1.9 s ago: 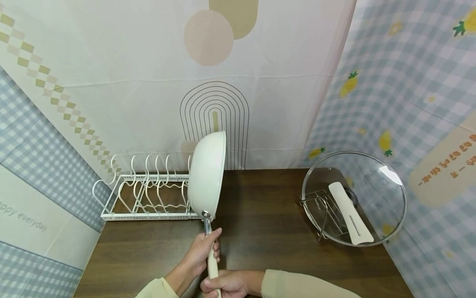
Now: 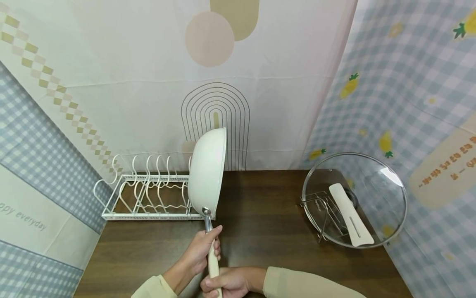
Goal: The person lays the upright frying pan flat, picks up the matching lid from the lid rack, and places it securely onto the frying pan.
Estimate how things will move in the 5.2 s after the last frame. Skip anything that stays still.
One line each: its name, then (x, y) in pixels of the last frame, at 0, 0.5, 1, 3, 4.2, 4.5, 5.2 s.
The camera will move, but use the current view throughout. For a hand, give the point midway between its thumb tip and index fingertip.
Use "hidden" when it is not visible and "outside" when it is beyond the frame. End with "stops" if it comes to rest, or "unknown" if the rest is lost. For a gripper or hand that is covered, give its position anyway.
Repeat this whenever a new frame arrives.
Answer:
white frying pan with dark interior and cream handle: (207, 174) (208, 173) (207, 169) (203, 159) (204, 150) (206, 148) (214, 146)
left hand: (221, 232) (222, 232) (221, 230) (218, 225) (220, 224) (222, 223) (230, 220)
right hand: (213, 284) (214, 283) (214, 282) (212, 279) (214, 278) (216, 278) (221, 277)

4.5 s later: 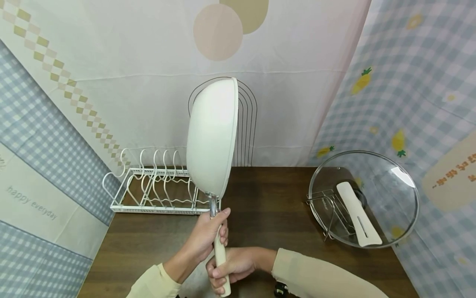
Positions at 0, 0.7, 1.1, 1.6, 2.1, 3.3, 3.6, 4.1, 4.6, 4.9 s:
white frying pan with dark interior and cream handle: (212, 144) (220, 142) (222, 142) (222, 142) (224, 143) (232, 145) (234, 146) (237, 148) (240, 151) (243, 152)
left hand: (227, 219) (235, 217) (237, 217) (240, 216) (242, 215) (247, 216) (247, 215) stops
right hand: (220, 273) (225, 273) (228, 274) (232, 273) (235, 274) (241, 275) stops

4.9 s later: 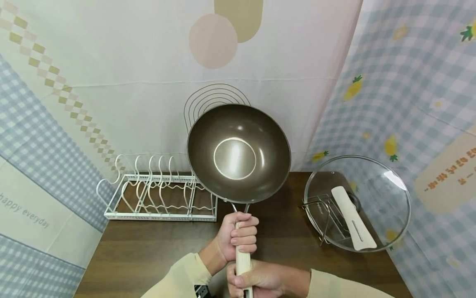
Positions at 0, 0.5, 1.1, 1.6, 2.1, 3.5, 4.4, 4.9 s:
white frying pan with dark interior and cream handle: (239, 157) (244, 160) (248, 162) (253, 163) (256, 165) stops
left hand: (247, 221) (251, 220) (253, 221) (255, 220) (257, 220) (259, 223) stops
right hand: (240, 281) (243, 281) (243, 282) (244, 282) (243, 280) (253, 292) (283, 279) (285, 249)

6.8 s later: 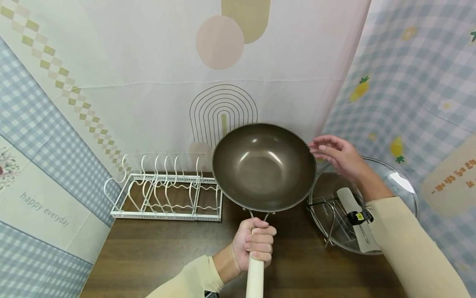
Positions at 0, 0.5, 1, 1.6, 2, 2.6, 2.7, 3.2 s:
white frying pan with dark interior and cream handle: (264, 171) (266, 171) (267, 172) (270, 173) (271, 175) (276, 176) stops
right hand: (317, 145) (315, 141) (306, 143) (309, 144) (311, 146) (318, 150) (319, 151) (321, 158)

